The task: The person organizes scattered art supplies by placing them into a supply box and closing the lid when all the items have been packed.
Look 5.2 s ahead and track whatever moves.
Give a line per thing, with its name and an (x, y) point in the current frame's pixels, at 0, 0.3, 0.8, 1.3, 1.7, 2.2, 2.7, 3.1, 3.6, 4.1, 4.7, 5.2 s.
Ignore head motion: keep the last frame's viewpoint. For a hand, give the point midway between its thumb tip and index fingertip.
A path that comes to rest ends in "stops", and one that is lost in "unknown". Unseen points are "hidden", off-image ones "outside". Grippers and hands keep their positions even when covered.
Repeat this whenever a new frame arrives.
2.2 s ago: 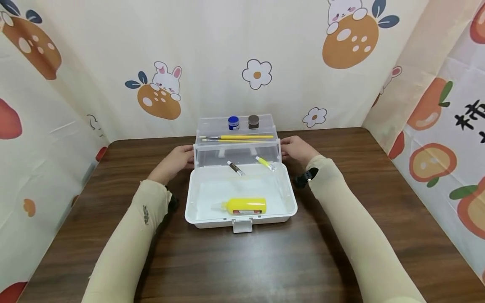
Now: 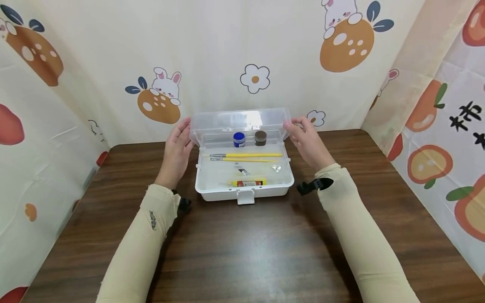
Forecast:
left hand: (189, 124) (194, 134) (202, 155) (202, 160) (216, 164) (241, 168) (240, 169) (239, 162) (236, 153) (236, 154) (239, 157) (235, 161)
right hand: (287, 123) (285, 130) (284, 148) (283, 151) (277, 156) (254, 167) (253, 169) (246, 160) (248, 160) (248, 157) (250, 160) (255, 160)

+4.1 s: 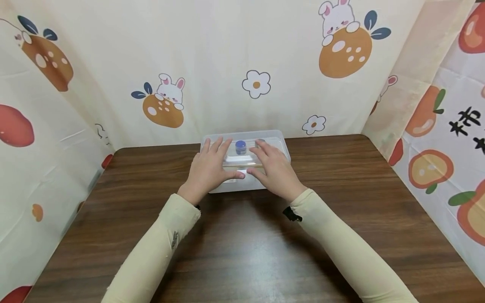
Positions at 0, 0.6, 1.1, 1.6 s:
left hand: (237, 157) (239, 160) (236, 163) (231, 165)
right hand: (249, 160) (250, 163) (256, 163) (259, 164)

